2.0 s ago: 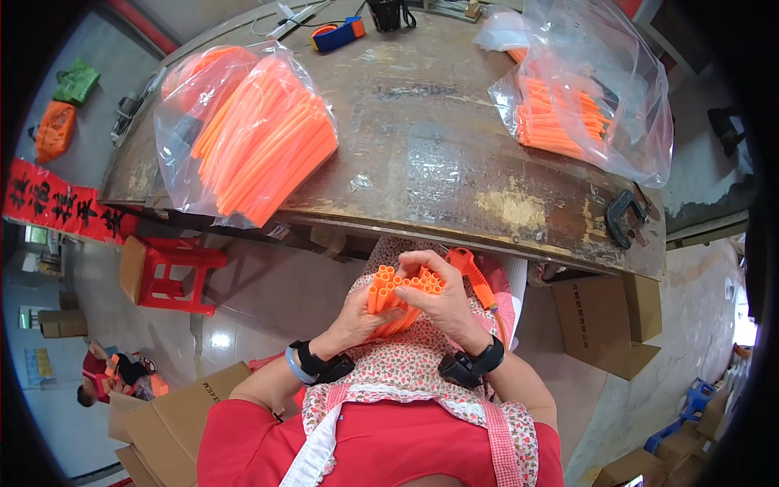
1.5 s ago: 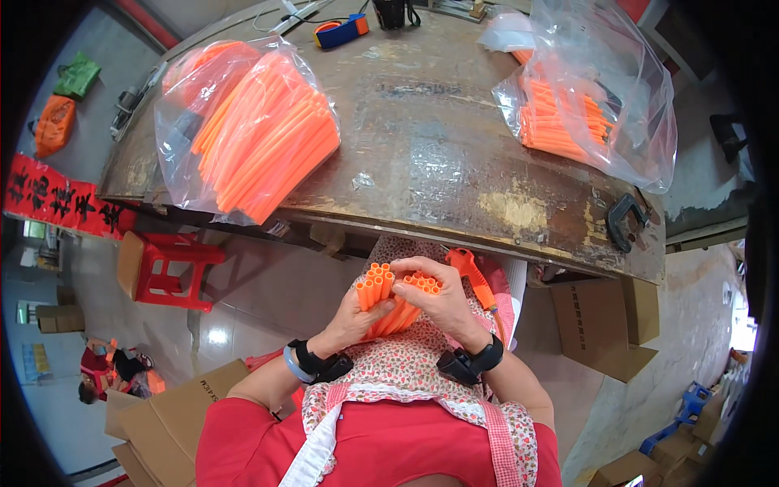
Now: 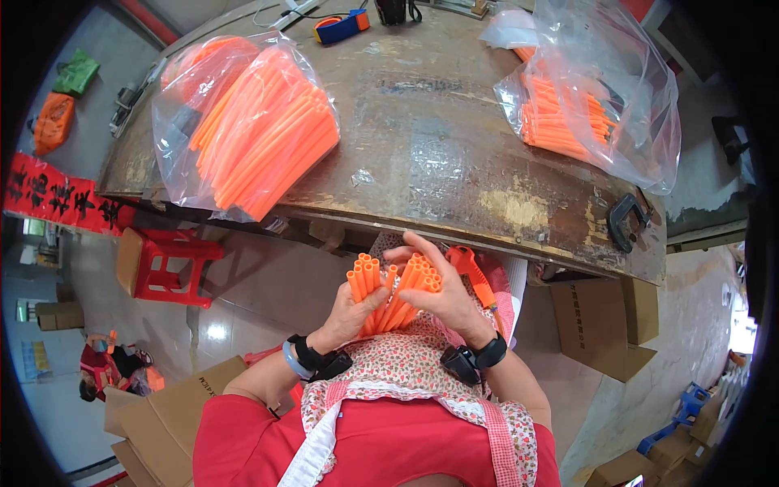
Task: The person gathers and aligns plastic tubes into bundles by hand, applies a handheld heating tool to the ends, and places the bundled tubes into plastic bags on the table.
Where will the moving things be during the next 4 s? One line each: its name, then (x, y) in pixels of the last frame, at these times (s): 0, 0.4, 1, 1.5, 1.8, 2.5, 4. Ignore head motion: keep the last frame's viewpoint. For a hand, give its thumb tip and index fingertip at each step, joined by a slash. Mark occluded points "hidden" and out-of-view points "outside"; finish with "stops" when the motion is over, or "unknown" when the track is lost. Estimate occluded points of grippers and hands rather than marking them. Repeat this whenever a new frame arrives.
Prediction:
bundle of orange plastic tubes: (391, 296) (398, 300) (404, 303) (402, 293) (399, 292) (407, 287) (164, 114)
orange gun-shaped tool with metal nozzle: (470, 270) (470, 270) (470, 270) (470, 270) (470, 270) (470, 270) (442, 295)
left hand: (384, 289)/(387, 280) (389, 307)/(394, 292) (412, 327)/(408, 291) (406, 312)/(405, 286) (398, 303)/(397, 281) (415, 319)/(415, 276) (183, 108)/(180, 82)
right hand: (403, 291)/(397, 248) (418, 319)/(397, 251) (412, 327)/(391, 252) (412, 296)/(403, 250) (413, 289)/(402, 250) (411, 285)/(400, 233) (445, 325)/(437, 297)

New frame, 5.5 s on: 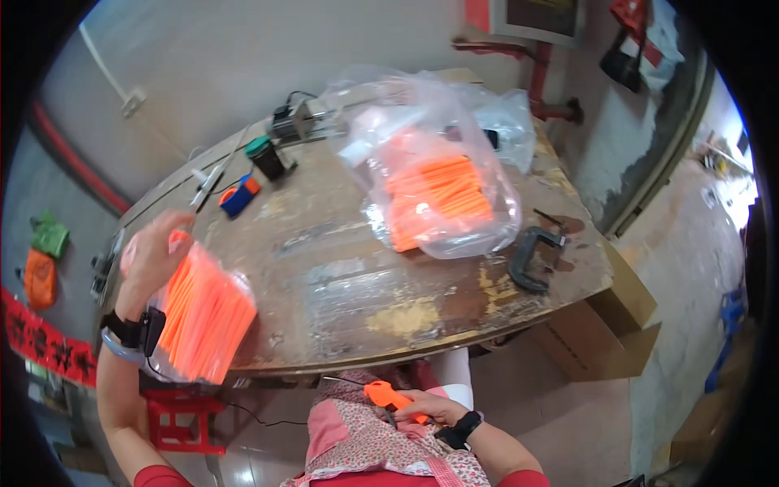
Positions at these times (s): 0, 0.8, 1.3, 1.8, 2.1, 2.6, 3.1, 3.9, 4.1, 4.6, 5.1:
bundle of orange plastic tubes: hidden (444, 169) (456, 156) (349, 30) (281, 328) (362, 429) (329, 408) (297, 277) (297, 276) (296, 272) (308, 277)
orange gun-shaped tool with metal nozzle: (389, 397) (395, 395) (393, 395) (393, 397) (406, 412) (357, 311) (343, 310) (407, 432) (420, 425) (432, 420) (480, 418)
left hand: (188, 242)/(189, 219) (415, 201)/(417, 191) (447, 169)/(452, 154) (375, 59)/(356, 29) (295, 357)/(310, 297) (353, 454)/(391, 421) (332, 416)/(356, 380) (266, 254)/(276, 254) (264, 252)/(274, 254) (283, 247)/(287, 241) (315, 281)/(318, 253)
right hand: (395, 415)/(382, 402) (398, 412)/(388, 399) (397, 414)/(386, 403) (398, 410)/(394, 393) (419, 436)/(401, 408) (367, 342)/(358, 307) (351, 340)/(348, 310) (410, 451)/(408, 415) (420, 444)/(419, 408) (434, 436)/(437, 401) (464, 447)/(465, 417)

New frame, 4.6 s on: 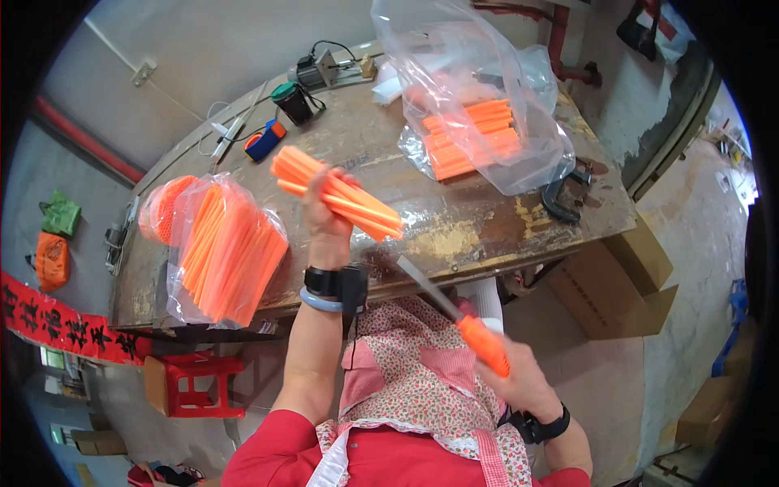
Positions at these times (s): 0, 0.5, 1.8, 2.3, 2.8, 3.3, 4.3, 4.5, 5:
bundle of orange plastic tubes: (336, 195) (350, 196) (348, 250) (352, 342) (361, 347) (359, 345) (370, 341) (297, 330) (214, 367)
orange gun-shaped tool with metal nozzle: (481, 340) (528, 335) (486, 347) (422, 315) (430, 311) stops
left hand: (324, 168)/(327, 166) (356, 202)/(362, 170) (359, 254)/(366, 226) (361, 354)/(345, 330) (372, 359)/(363, 327) (365, 356)/(358, 329) (386, 363)/(383, 336) (309, 328)/(309, 306) (183, 367)/(186, 353)
right hand: (481, 361)/(483, 322) (512, 371)/(511, 339) (481, 378)/(480, 350) (432, 331)/(431, 317) (358, 347)/(351, 324) (361, 338)/(352, 325) (365, 367)/(348, 324) (383, 335)/(373, 289) (384, 375)/(374, 361)

